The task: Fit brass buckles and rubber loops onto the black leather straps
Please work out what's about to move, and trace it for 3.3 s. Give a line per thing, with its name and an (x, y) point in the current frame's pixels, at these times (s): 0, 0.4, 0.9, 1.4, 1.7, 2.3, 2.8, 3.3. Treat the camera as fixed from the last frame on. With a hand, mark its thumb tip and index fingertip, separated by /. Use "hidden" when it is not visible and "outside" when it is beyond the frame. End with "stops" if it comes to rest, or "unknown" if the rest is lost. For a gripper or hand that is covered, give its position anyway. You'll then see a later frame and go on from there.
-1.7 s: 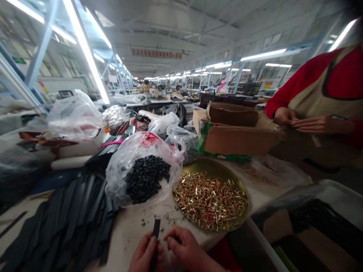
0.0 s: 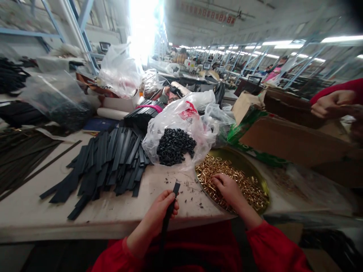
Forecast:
black leather strap with brass buckle: (168, 214) (167, 210) (167, 210) (165, 213) (172, 194) (181, 197) (183, 197) (178, 201)
small black rubber loop: hidden hidden hidden (183, 171) (183, 183) (186, 193) hidden hidden
left hand: (176, 192)/(176, 196) (173, 191)/(174, 195) (170, 191)/(173, 190) (170, 190)/(173, 193) (176, 189)/(176, 194) (183, 197)/(182, 205) (182, 204)/(185, 192) (179, 202)/(174, 200)
right hand: (214, 178)/(212, 179) (200, 164)/(198, 163) (185, 159)/(184, 159) (182, 172)/(185, 175) (182, 183)/(182, 187) (188, 190)/(185, 196) (186, 194)/(187, 198) (188, 197)/(188, 202)

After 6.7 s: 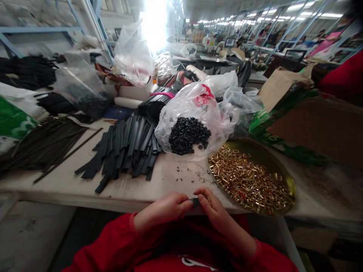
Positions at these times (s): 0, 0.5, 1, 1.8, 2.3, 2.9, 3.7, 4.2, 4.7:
black leather strap with brass buckle: (193, 202) (193, 206) (193, 210) (196, 206) (196, 209) (198, 209) (177, 196) (184, 167) (184, 167)
black leather strap: hidden hidden hidden hidden hidden hidden hidden (149, 176) (180, 173)
left hand: (194, 205)/(189, 217) (190, 206)/(189, 219) (190, 210)/(189, 225) (193, 208)/(189, 216) (194, 209)/(190, 218) (196, 211)/(198, 220) (150, 165)/(149, 163) (138, 179)/(136, 183) (172, 169)/(174, 172)
right hand: (199, 196)/(194, 197) (196, 203)/(195, 207) (198, 207)/(197, 208) (198, 209)/(198, 210) (200, 208)/(201, 210) (201, 207)/(197, 203) (188, 175)/(189, 176) (183, 176)/(186, 159) (178, 197)/(175, 199)

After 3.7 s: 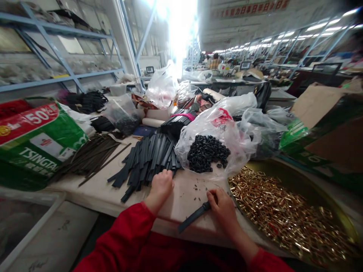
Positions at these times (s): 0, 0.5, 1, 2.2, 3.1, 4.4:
black leather strap with brass buckle: (195, 216) (203, 185) stops
black leather strap: hidden (172, 190) (200, 191) (200, 227) (214, 214) (221, 209)
small black rubber loop: hidden hidden hidden (222, 189) (218, 212) hidden
left hand: (171, 179)/(169, 178) (163, 191)/(160, 195) (192, 186)/(194, 189) (208, 205)/(219, 216) (216, 218)/(221, 220) (219, 213)/(219, 221)
right hand: (208, 194)/(209, 195) (202, 194)/(206, 177) (197, 216)/(195, 218) (225, 187)/(222, 185) (220, 210)/(218, 210) (237, 200)/(228, 195)

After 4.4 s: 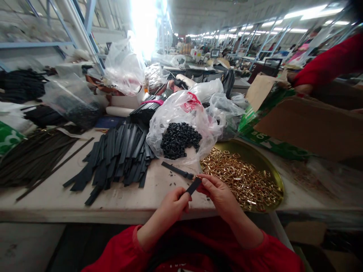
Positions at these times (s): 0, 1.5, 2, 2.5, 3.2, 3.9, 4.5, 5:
black leather strap: (191, 190) (190, 202) (184, 192) (172, 179) (187, 195) (184, 199) (188, 198) (188, 204)
brass buckle: (197, 178) (187, 199) hidden hidden hidden hidden hidden (192, 202)
small black rubber loop: hidden hidden hidden (186, 158) (190, 192) (189, 195) (195, 195) hidden
left hand: (189, 194)/(190, 201) (187, 202)/(186, 208) (183, 192)/(185, 193) (172, 175)/(172, 179) (187, 196)/(184, 201) (186, 200)/(186, 206) (195, 199)/(195, 200) (193, 203)/(187, 201)
right hand: (203, 179)/(197, 177) (191, 201)/(193, 203) (189, 171)/(190, 177) (187, 158)/(183, 158) (192, 188)/(182, 191) (192, 190)/(191, 194) (199, 191)/(197, 196) (200, 201)/(196, 203)

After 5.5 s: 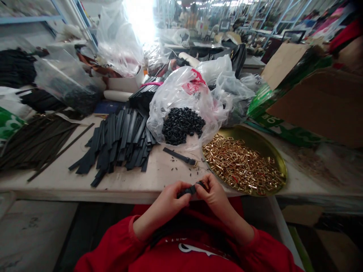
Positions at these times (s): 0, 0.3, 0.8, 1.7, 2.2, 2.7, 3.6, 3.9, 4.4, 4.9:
black leather strap: (190, 190) (195, 197) (192, 194) (171, 170) (176, 168) stops
black leather strap: hidden hidden hidden hidden (157, 167) (158, 163) (165, 182) (173, 176) (193, 180) (192, 186)
small black rubber loop: hidden hidden hidden hidden hidden hidden (188, 133) (186, 158) (198, 176) (195, 184)
left hand: (191, 196)/(194, 190) (194, 204)/(197, 195) (191, 197)/(194, 203) (152, 156)/(155, 156) (163, 157)/(169, 158) (162, 151)/(163, 145) (174, 162)/(177, 163) (181, 164)/(183, 170) (193, 182)/(193, 191) (193, 188)/(197, 172)
right hand: (195, 184)/(203, 185) (194, 197)/(193, 196) (195, 192)/(193, 193) (182, 173)/(181, 160) (182, 130)/(179, 128) (183, 123)/(183, 121) (188, 136)/(187, 134) (186, 154)/(192, 158) (198, 175)/(199, 175) (196, 184)/(198, 186)

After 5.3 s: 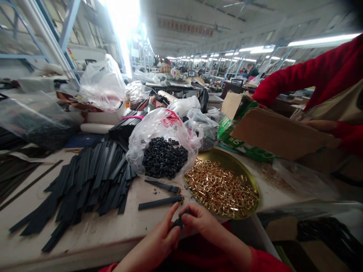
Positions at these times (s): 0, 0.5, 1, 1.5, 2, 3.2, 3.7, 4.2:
black leather strap: (176, 224) (174, 205) (164, 215) (168, 210) (171, 220) (175, 222) (177, 219) (176, 214)
brass buckle: hidden hidden (176, 215) (175, 210) (177, 217) (178, 221) (175, 226) (172, 217)
left hand: (179, 225)/(178, 206) (182, 200)/(181, 206) (174, 210)/(172, 215) (172, 210)/(172, 216) (176, 219)/(180, 229) (177, 228)/(176, 228) (178, 225)/(174, 230) (176, 219)/(168, 229)
right hand: (182, 213)/(182, 215) (196, 181)/(197, 185) (175, 223)/(176, 214) (175, 216)/(177, 216) (180, 213)/(179, 210) (180, 217)/(182, 217) (178, 218)/(177, 224) (172, 218)/(177, 218)

